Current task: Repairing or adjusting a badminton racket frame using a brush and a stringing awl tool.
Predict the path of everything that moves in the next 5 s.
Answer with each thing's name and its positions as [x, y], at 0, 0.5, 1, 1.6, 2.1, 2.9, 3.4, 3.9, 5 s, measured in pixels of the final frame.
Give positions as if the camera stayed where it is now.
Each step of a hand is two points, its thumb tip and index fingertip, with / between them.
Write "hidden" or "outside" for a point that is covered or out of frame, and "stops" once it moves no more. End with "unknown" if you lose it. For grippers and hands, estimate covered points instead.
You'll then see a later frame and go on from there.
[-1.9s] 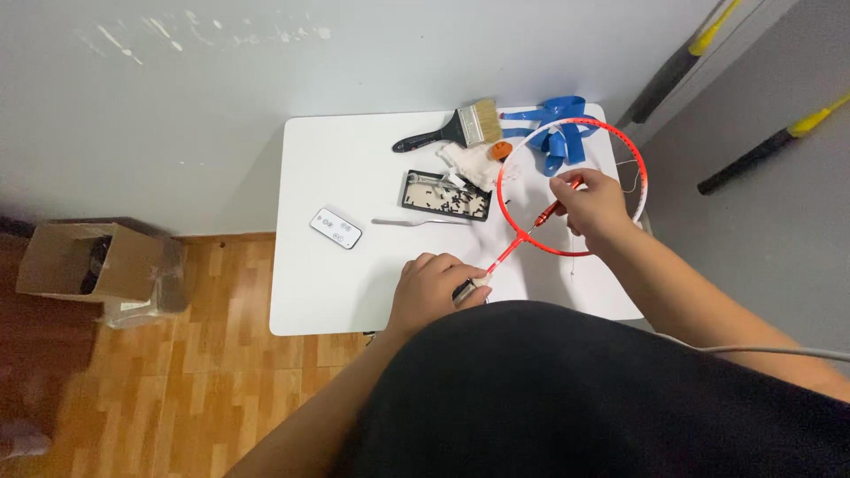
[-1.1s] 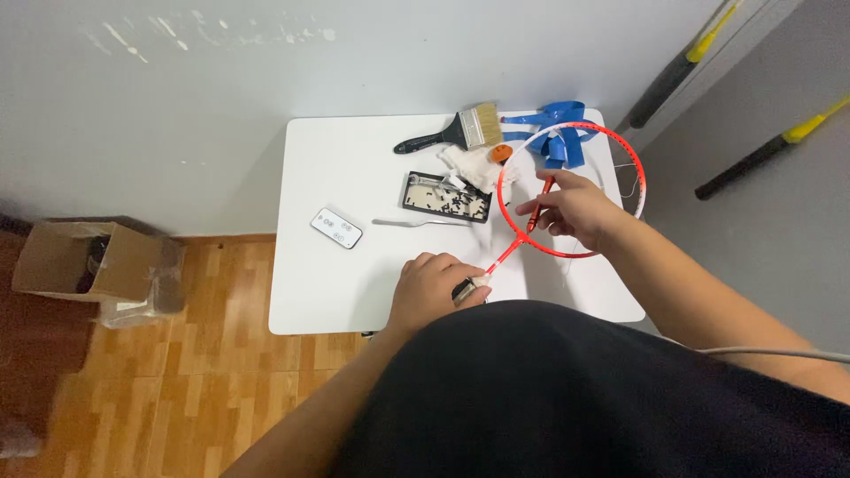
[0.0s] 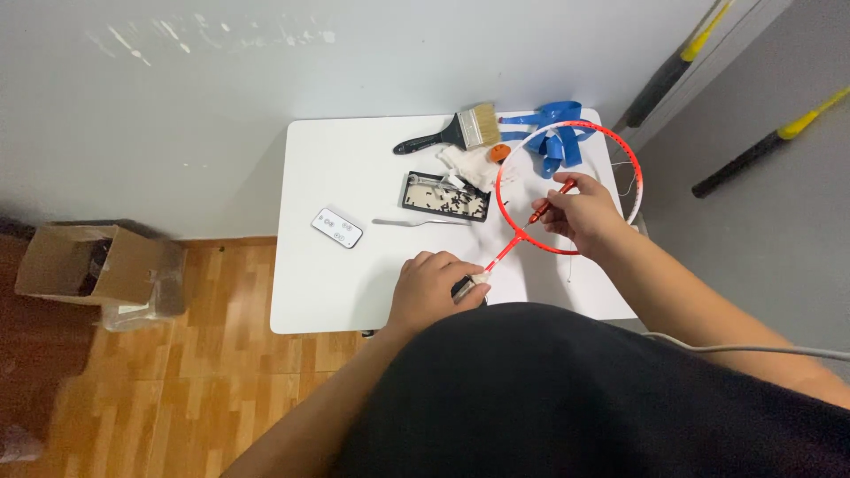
red stringing awl: [549, 204] [551, 210] [544, 212] [543, 211] [567, 182] [536, 283] stops
black swivel vise with padded jaws: [466, 285] [466, 289] [466, 287] [467, 289] [469, 289] [488, 310] stops
left hand: [484, 291]/[479, 274] [482, 293]/[475, 275] [480, 289]/[474, 272] [481, 290]/[474, 271] [480, 288]/[475, 269] [526, 251]/[508, 260] [536, 252]/[510, 264] stops
right hand: [553, 192]/[556, 177] [563, 200]/[573, 184] [564, 196]/[559, 196] [564, 192]/[556, 197] [594, 187]/[590, 189] [547, 304]/[530, 302] [554, 315]/[535, 306] [552, 309]/[533, 305] [541, 290]/[530, 299]

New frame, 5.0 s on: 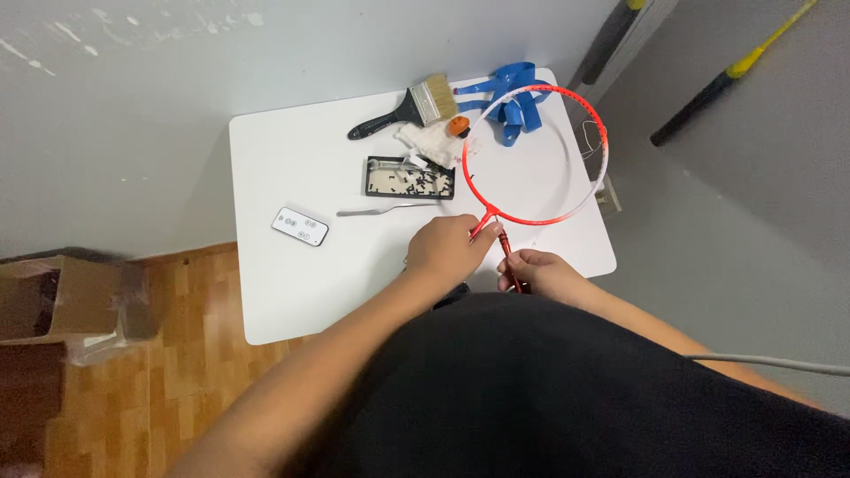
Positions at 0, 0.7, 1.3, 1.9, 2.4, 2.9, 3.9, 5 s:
red stringing awl: [509, 255] [509, 249] [511, 250] [512, 250] [511, 249] [512, 249] [512, 250] [429, 194]
left hand: [499, 228]/[475, 244] [496, 224]/[473, 245] [500, 228]/[474, 244] [499, 227]/[474, 244] [497, 227]/[472, 242] [498, 227]/[474, 243] [497, 228]/[473, 244] [454, 201]/[450, 193]
right hand: [511, 259]/[501, 270] [511, 240]/[498, 257] [509, 234]/[504, 251] [509, 232]/[500, 249] [509, 233]/[502, 254] [509, 230]/[497, 246] [513, 229]/[497, 247] [509, 213]/[489, 226]

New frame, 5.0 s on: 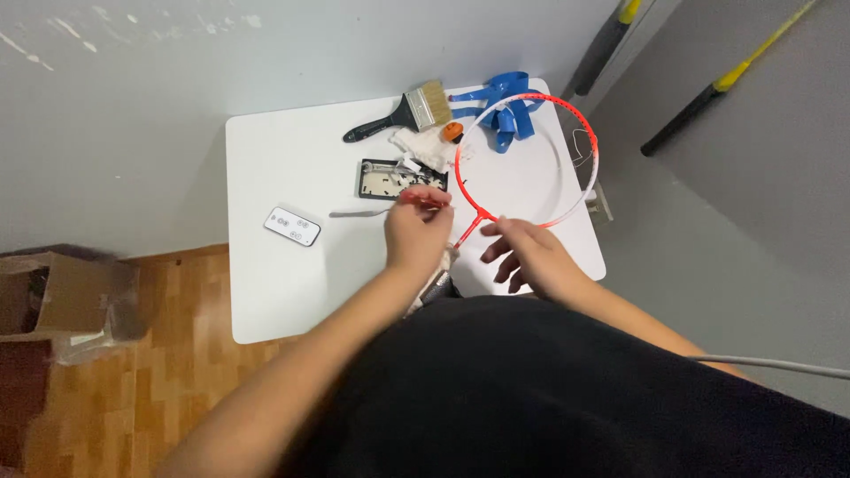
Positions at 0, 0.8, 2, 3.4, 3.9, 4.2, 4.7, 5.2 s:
red stringing awl: [425, 200] [438, 204] [439, 212] [447, 222] stops
left hand: [449, 208]/[445, 200] [450, 200]/[454, 204] [428, 198]/[429, 203] [445, 209]/[438, 203] [445, 206]/[439, 229] [435, 201]/[425, 200] [446, 212]/[435, 233] [442, 216]/[435, 221]
right hand: [503, 221]/[483, 234] [477, 246]/[465, 266] [484, 221]/[484, 217] stops

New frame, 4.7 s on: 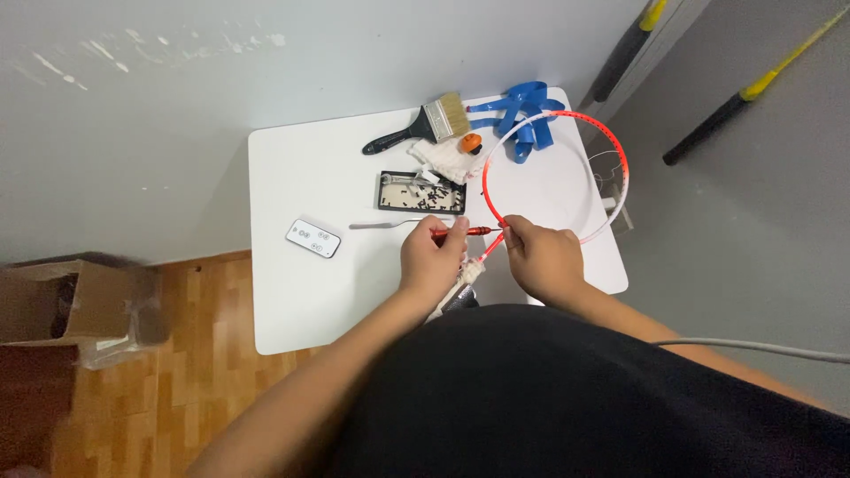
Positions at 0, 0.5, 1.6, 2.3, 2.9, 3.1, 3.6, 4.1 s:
red stringing awl: [469, 231] [466, 232] [465, 236] [461, 236] [478, 242] [517, 234] [509, 254] [511, 251]
left hand: [465, 222]/[454, 242] [461, 226]/[454, 230] [456, 224]/[451, 249] [471, 237]/[462, 239] [497, 263]/[484, 240] [478, 294]/[476, 267] [475, 289]/[471, 268] [475, 288]/[468, 271]
right hand: [505, 232]/[506, 227] [503, 233]/[505, 230] [502, 233]/[505, 231] [500, 237]/[504, 217] [486, 265]/[485, 250] [493, 254]/[496, 243] [488, 258]/[487, 246] [494, 257]/[497, 245]

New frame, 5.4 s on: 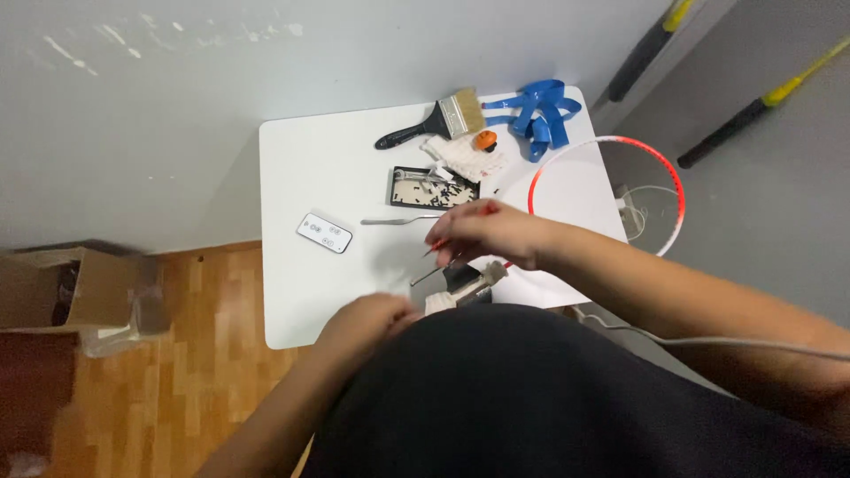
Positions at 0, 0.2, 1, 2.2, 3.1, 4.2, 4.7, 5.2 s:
red and white badminton racket: [534, 218] [541, 239] [426, 284] [423, 281] [419, 280] stops
red stringing awl: [452, 236] [454, 250] [440, 262] [450, 264] [452, 264] [457, 261] stops
left hand: [420, 322]/[410, 312] [404, 322]/[404, 323] [403, 279]/[397, 279] [408, 283]/[385, 270] [405, 285]/[380, 272] stops
right hand: [442, 224]/[433, 242] [423, 267]/[419, 273] [447, 252]/[434, 259] [460, 249]/[448, 258] [463, 246]/[452, 255] [451, 251]/[444, 249] [447, 251]/[442, 258] [433, 254]/[445, 268]

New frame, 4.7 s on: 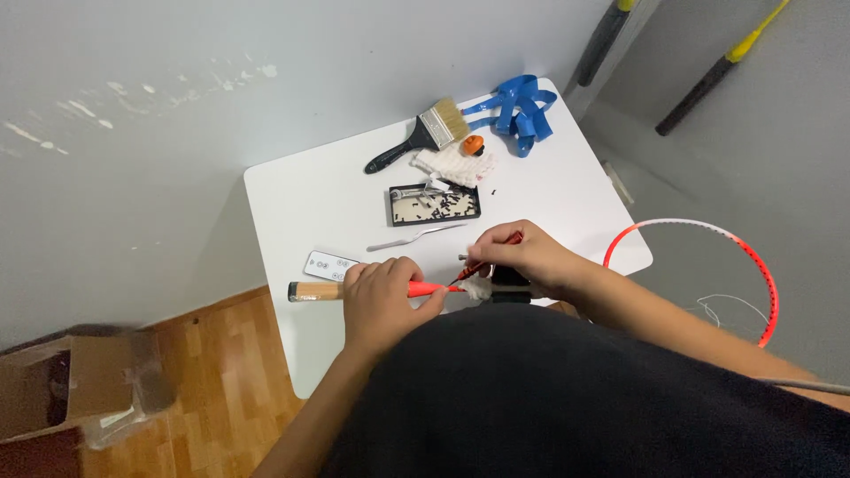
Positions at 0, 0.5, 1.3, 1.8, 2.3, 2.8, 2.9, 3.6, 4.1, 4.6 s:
red and white badminton racket: [456, 289] [452, 291] [453, 296] [452, 297] [449, 294] [445, 297] [446, 299] [534, 244] [537, 229] [539, 230]
red stringing awl: [478, 262] [478, 258] [433, 212] [434, 221] [434, 220] [446, 218] stops
small orange bottle: [473, 145] [473, 145] [473, 145] [473, 145] [473, 145] [473, 145] [473, 145] [473, 145] [476, 148] [473, 125]
black swivel vise with padded jaws: [506, 285] [506, 285] [506, 285] [506, 285] [506, 285] [506, 285] [506, 285] [489, 294] stops
left hand: [443, 293]/[412, 286] [442, 293]/[411, 285] [442, 298]/[411, 290] [440, 299]/[408, 290] [438, 296]/[408, 287] [433, 299]/[405, 294] [433, 302]/[404, 298] [501, 303]/[469, 275] [515, 309]/[464, 286] [501, 311]/[465, 284]
right hand: [476, 252]/[471, 260] [463, 258]/[475, 270] [446, 217]/[433, 206] [451, 220]/[438, 218] [462, 231]/[435, 219] [479, 250]/[475, 232] [496, 257]/[491, 239] [534, 253]/[525, 222] [475, 148]/[478, 139] [477, 137]/[481, 121]

